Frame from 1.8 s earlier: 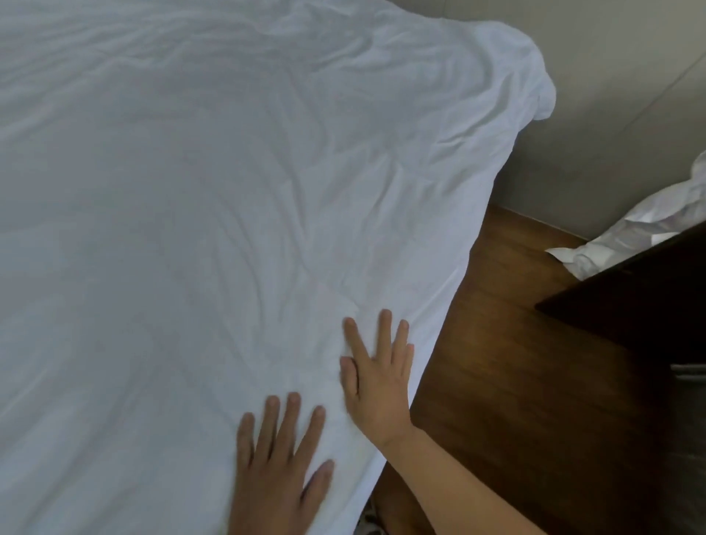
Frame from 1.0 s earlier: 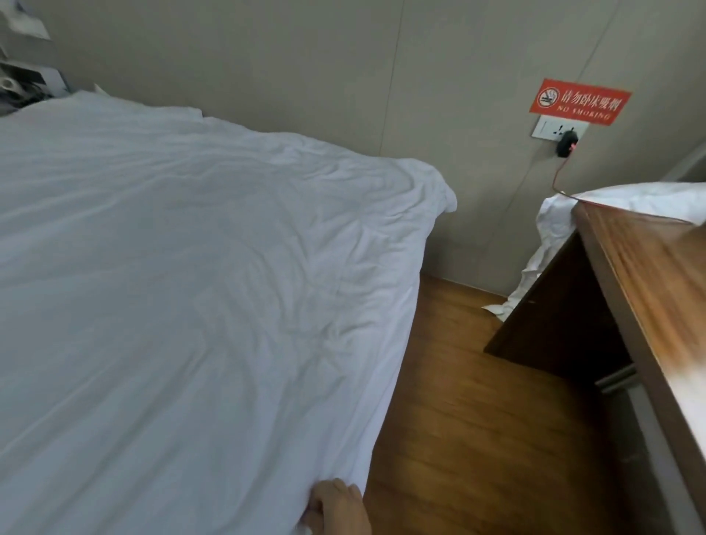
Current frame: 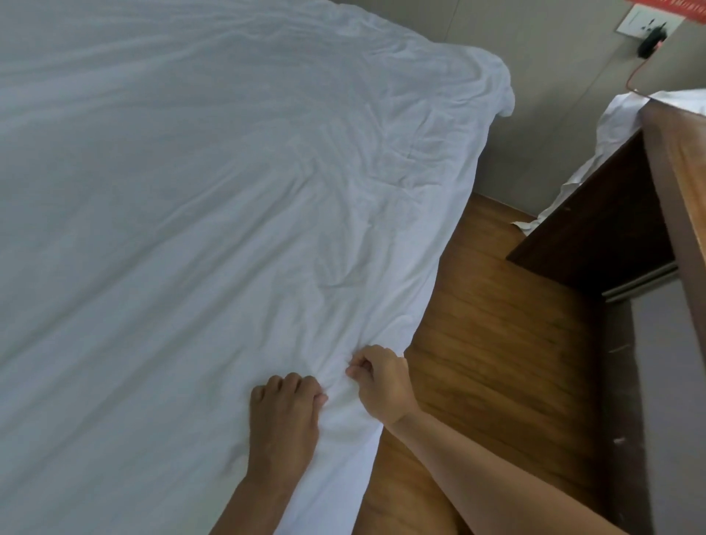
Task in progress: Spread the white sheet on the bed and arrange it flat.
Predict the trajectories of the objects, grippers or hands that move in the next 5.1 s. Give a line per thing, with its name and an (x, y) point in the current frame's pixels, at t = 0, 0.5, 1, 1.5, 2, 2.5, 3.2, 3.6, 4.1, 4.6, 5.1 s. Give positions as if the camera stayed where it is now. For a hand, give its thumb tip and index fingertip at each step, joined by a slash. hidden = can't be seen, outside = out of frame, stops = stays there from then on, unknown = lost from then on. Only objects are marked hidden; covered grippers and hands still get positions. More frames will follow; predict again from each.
white quilt in sheet cover: (188, 232) (157, 250) (126, 313) (33, 396) outside outside outside outside outside outside outside
left hand: (320, 404)/(313, 409) (298, 489)/(294, 488) outside outside outside outside outside outside outside outside outside
right hand: (354, 368)/(354, 374) (358, 396)/(364, 403) (346, 480)/(336, 491) outside outside outside outside outside outside outside outside

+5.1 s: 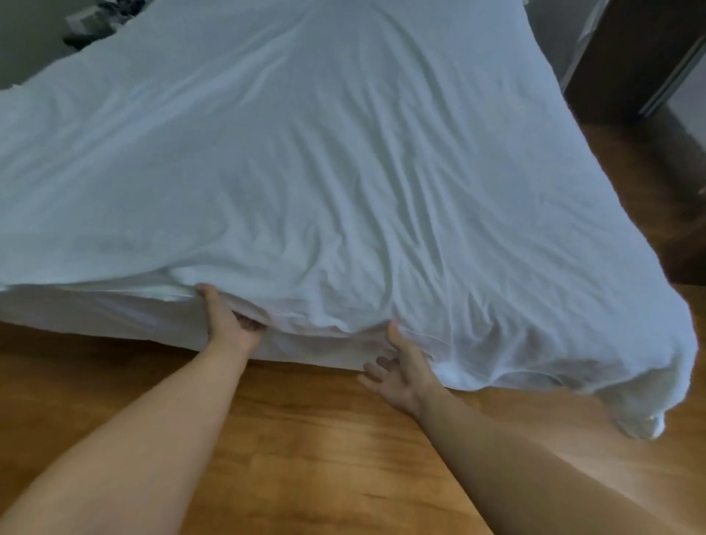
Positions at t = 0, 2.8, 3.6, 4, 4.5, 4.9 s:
white quilt in sheet cover: (320, 132) (231, 138) (210, 124) (208, 135) (223, 143) (239, 150)
left hand: (202, 276)/(244, 280) (169, 278)/(175, 278) (112, 255)/(111, 263) (131, 270)/(130, 273) (106, 308)/(112, 312) (140, 336)/(145, 340)
right hand: (382, 326)/(380, 342) (352, 341)/(353, 298) (278, 317)/(326, 299) (283, 307)/(328, 290) (295, 349)/(339, 338) (297, 361)/(337, 351)

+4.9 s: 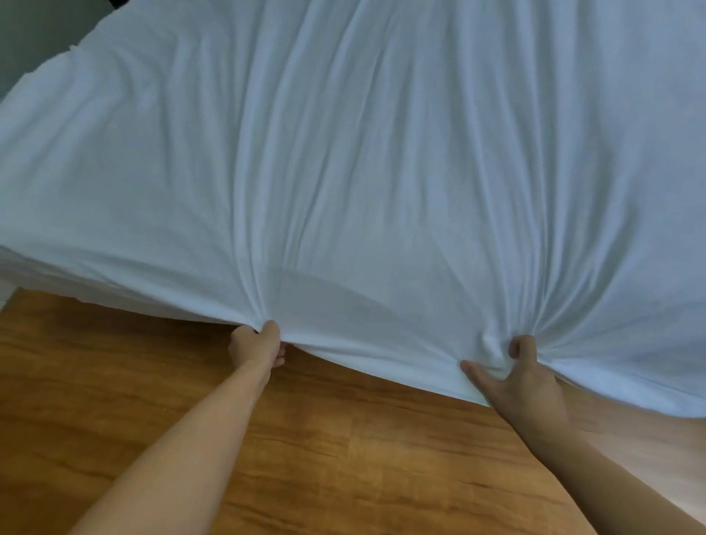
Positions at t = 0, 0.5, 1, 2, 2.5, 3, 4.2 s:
white quilt in sheet cover: (386, 110) (328, 74) (125, 79) (118, 89) (110, 80) (102, 84) (26, 113)
left hand: (270, 330)/(272, 333) (152, 272)/(176, 274) (71, 269)/(60, 240) (88, 256)/(91, 259) (57, 221)/(47, 228) (16, 208)/(23, 194) outside
right hand: (464, 365)/(511, 354) (359, 354)/(370, 349) (130, 297)/(146, 282) (145, 234)/(146, 240) (138, 251)/(148, 238) (144, 247)/(129, 241) (8, 315)/(37, 324)

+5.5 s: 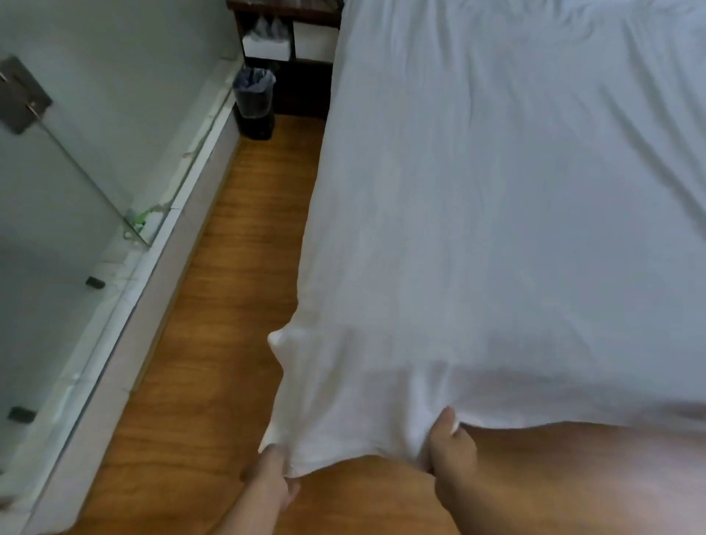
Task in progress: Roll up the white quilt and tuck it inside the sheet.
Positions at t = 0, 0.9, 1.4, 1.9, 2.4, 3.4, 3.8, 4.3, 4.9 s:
white quilt in sheet cover: (529, 176) (573, 137) stops

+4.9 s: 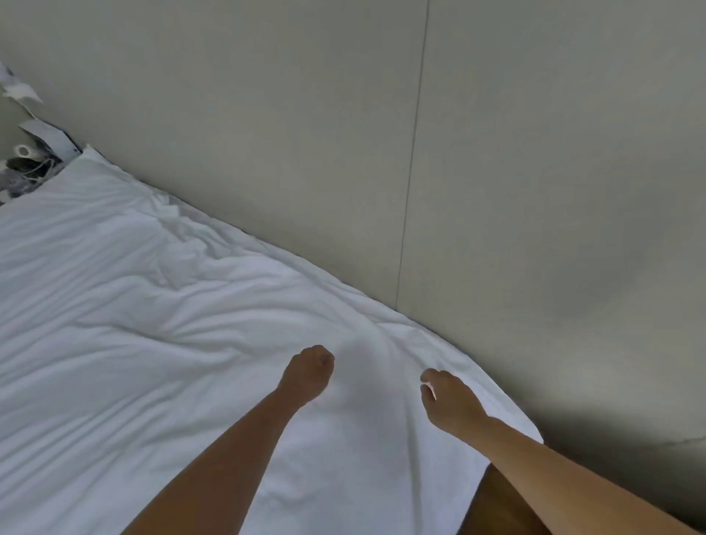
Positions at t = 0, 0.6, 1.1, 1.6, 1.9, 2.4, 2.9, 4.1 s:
white quilt in sheet cover: (165, 408) (264, 352) (154, 349) (186, 342) (208, 345) (223, 347) (158, 325) (292, 391)
left hand: (329, 361)/(332, 370) (363, 338)/(366, 303) (324, 307)/(317, 311) (305, 279)/(307, 279) (320, 298)/(322, 287) (348, 352)/(351, 322) (262, 266)/(247, 275) (358, 372)/(373, 333)
right hand: (427, 388)/(425, 387) (440, 346)/(458, 358) (431, 331)/(453, 346) (417, 337)/(430, 347) (427, 347)/(440, 347) (400, 381)/(395, 355) (320, 344)/(331, 323) (387, 377)/(429, 349)

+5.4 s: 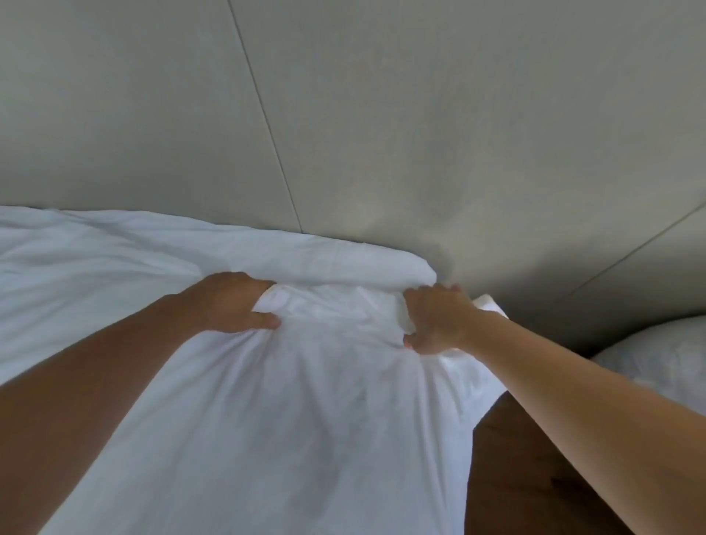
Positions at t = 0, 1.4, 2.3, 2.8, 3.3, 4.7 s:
white quilt in sheet cover: (221, 441) outside outside outside outside outside
left hand: (287, 320)/(284, 289) (193, 374)/(194, 334) (196, 408)/(155, 395) (124, 437)/(104, 410) (143, 462)/(132, 412) outside/(58, 501)
right hand: (399, 334)/(408, 303) (284, 398)/(301, 344) (316, 414)/(332, 378) (309, 435)/(336, 417) (306, 497)/(310, 443) outside/(328, 488)

